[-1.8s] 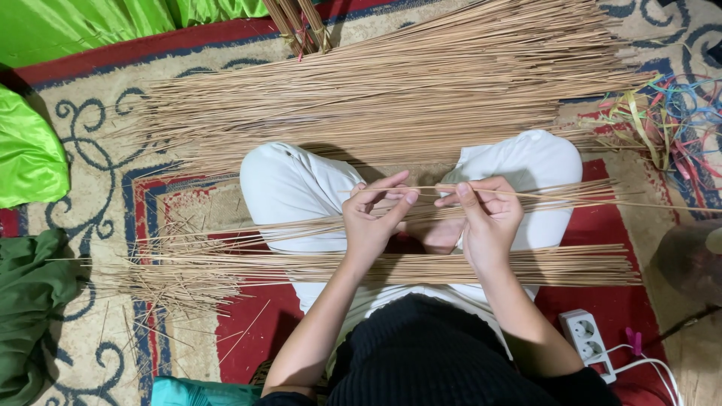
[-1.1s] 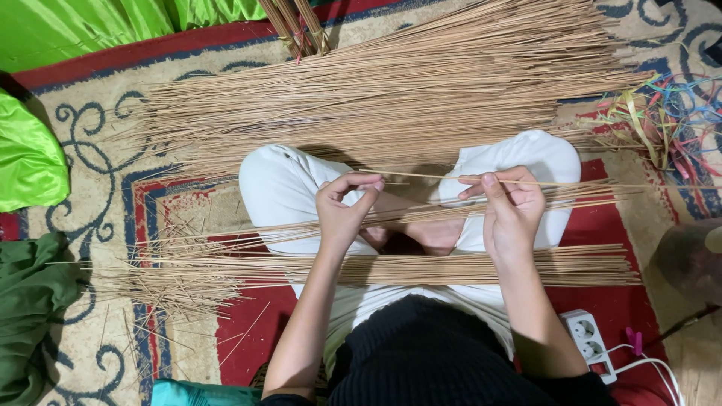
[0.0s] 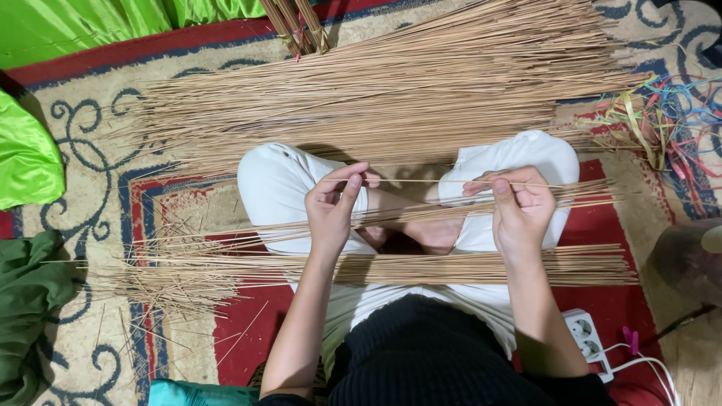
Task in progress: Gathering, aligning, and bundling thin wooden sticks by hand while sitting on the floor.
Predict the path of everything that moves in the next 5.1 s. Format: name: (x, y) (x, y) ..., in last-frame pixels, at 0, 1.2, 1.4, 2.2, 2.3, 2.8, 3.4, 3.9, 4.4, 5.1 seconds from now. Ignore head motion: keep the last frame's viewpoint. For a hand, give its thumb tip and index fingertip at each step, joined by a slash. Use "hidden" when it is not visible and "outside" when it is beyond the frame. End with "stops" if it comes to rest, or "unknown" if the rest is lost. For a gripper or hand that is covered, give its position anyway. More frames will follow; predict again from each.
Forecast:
single thin wooden stick: (530, 184) (512, 169) (492, 173) (462, 178) (462, 179) (434, 170) (440, 182) (429, 177) (407, 183) (394, 190)
left hand: (359, 175)/(367, 164) (314, 168)/(312, 157) (340, 170)/(343, 166) (383, 183)/(384, 178) (393, 187)/(389, 177) (343, 171)/(345, 160) (367, 180)/(384, 179) (354, 174)/(373, 174) (376, 181)/(395, 179) (377, 182)/(393, 190)
right hand: (499, 177)/(496, 181) (517, 165)/(515, 167) (509, 168)/(508, 172) (502, 170)/(502, 177) (499, 171)/(499, 180) (509, 167)/(504, 169) (492, 175)/(480, 176) (489, 174)/(476, 173) (495, 174)/(471, 177) (470, 180)/(446, 188)

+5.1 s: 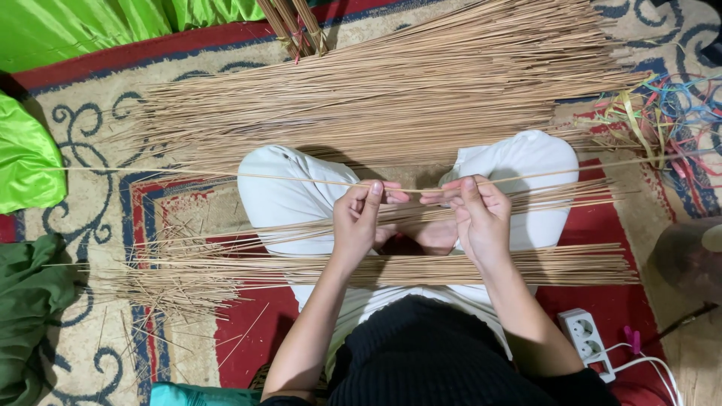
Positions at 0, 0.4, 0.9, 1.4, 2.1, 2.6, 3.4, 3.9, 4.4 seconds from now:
single thin wooden stick: (395, 189) (339, 168) (324, 186) (324, 180) (315, 193) (302, 176) (334, 188) (389, 167) (439, 173)
left hand: (378, 182)/(393, 190) (302, 165)/(330, 163) (382, 179)/(403, 186) (384, 182)/(401, 192) (388, 179)/(406, 180) (385, 182)/(404, 191) (396, 183)/(404, 178) (337, 165)/(340, 159) (357, 170)/(368, 164)
right hand: (471, 179)/(447, 187) (539, 161)/(518, 162) (498, 170)/(478, 177) (490, 172)/(470, 182) (507, 174)/(484, 180) (488, 179)/(466, 189) (473, 179)/(476, 175) (532, 161)/(550, 155) (510, 174)/(519, 173)

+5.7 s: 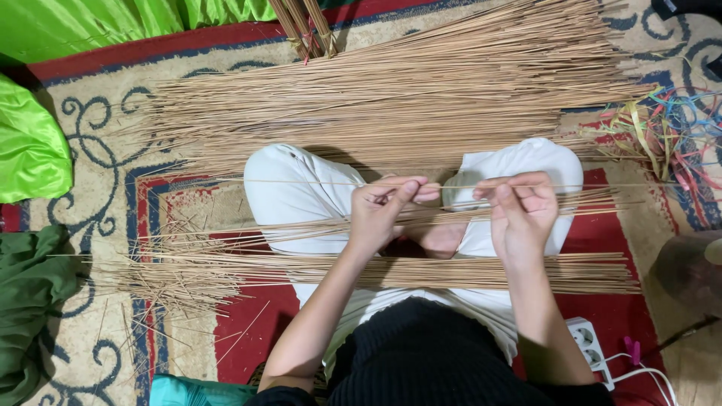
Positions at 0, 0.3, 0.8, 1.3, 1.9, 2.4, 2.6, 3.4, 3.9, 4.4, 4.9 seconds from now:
single thin wooden stick: (468, 186) (500, 178) (534, 198) (545, 223) (550, 181) (545, 194) (540, 196) (515, 179) (472, 185) (463, 186) (449, 176)
left hand: (417, 183)/(426, 179) (375, 170)/(384, 165) (394, 183)/(402, 178) (391, 185)/(404, 179) (390, 181)/(395, 180) (367, 175)/(377, 172) (356, 181)/(371, 177) (360, 169)/(374, 175) (397, 178)/(407, 178) (382, 181)/(397, 177) (353, 172)/(364, 174)
right hand: (502, 184)/(513, 182) (536, 177)/(546, 174) (484, 190)/(495, 192) (485, 195)/(494, 198) (523, 177)/(536, 175) (507, 181)/(520, 185) (503, 182)/(515, 186) (505, 177)/(516, 175) (485, 184)/(500, 185) (477, 184)/(491, 187) (531, 173)/(540, 170)

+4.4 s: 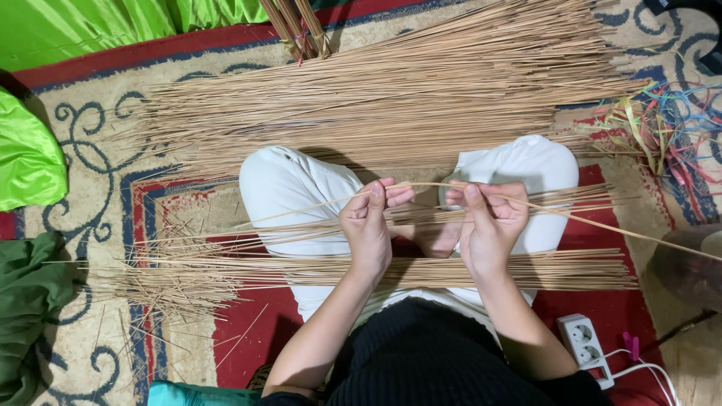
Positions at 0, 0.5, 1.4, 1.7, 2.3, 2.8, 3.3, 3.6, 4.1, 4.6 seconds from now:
single thin wooden stick: (457, 186) (442, 177) (432, 186) (422, 195) (416, 178) (399, 183) (378, 189) (369, 175) (337, 188) (338, 179)
left hand: (376, 183)/(391, 179) (346, 174)/(357, 176) (385, 192)/(395, 184) (413, 199)/(417, 191) (361, 177)/(372, 179) (388, 180)/(398, 179) (386, 181)/(402, 187) (332, 169)/(355, 171) (385, 182)/(403, 186) (358, 171)/(370, 168)
right hand: (471, 185)/(484, 187) (524, 172)/(533, 169) (507, 180)/(518, 178) (469, 192)/(483, 194) (507, 173)/(515, 172) (501, 177)/(506, 173) (488, 182)/(491, 180) (540, 169)/(527, 167) (508, 180)/(484, 187) (521, 168)/(520, 161)

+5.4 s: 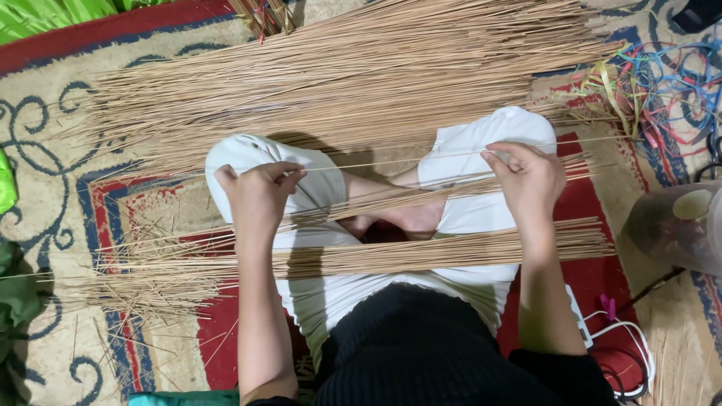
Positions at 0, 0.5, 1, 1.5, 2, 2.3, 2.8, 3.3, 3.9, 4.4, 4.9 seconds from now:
single thin wooden stick: (361, 166) (361, 196) hidden hidden hidden hidden hidden hidden hidden hidden hidden
left hand: (300, 175)/(301, 170) (356, 206)/(359, 202) (359, 201)/(356, 202) (357, 212)/(350, 204) (349, 203)/(341, 195) (349, 201)/(343, 196) (350, 208)/(345, 201) (350, 212)/(346, 200) (346, 208)/(343, 200) (345, 216)/(341, 203) (352, 225)/(342, 204)
right hand: (487, 158)/(489, 147) (471, 181)/(465, 172) (477, 174)/(476, 168) (469, 184)/(469, 180) (467, 188)/(466, 183) (474, 185)/(473, 175) (472, 182)/(470, 176) (464, 187)/(460, 179) (464, 194)/(462, 189) (466, 186)/(464, 179) (462, 194)/(459, 186)

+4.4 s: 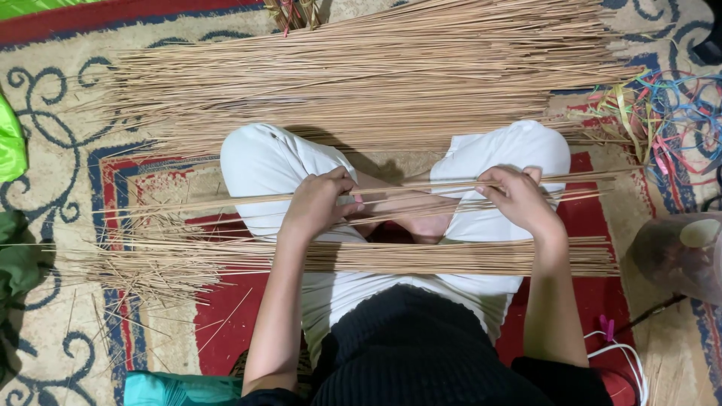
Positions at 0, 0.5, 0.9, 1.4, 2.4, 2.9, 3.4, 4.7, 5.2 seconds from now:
small loose bunch of thin sticks: (386, 192) (386, 195) (386, 196) (387, 192) (393, 245) hidden hidden hidden hidden
thick bundle of thin sticks: (364, 256) (364, 256) (364, 256) (364, 256) (376, 258) (370, 208) (372, 204) (375, 196) (376, 197)
left hand: (359, 210)/(355, 197) (365, 220)/(356, 198) (351, 204)/(352, 198) (358, 205)/(354, 200) (374, 275)/(369, 255) (356, 221)/(347, 213) (364, 233)/(363, 193) (370, 200)/(368, 179) (373, 203)/(367, 190)
right hand: (480, 192)/(479, 185) (475, 199)/(473, 191) (471, 216)/(471, 205) (481, 201)/(481, 193) (464, 278)/(458, 242) (456, 227)/(455, 210) (460, 221)/(459, 186) (469, 185)/(466, 173) (477, 182)/(477, 172)

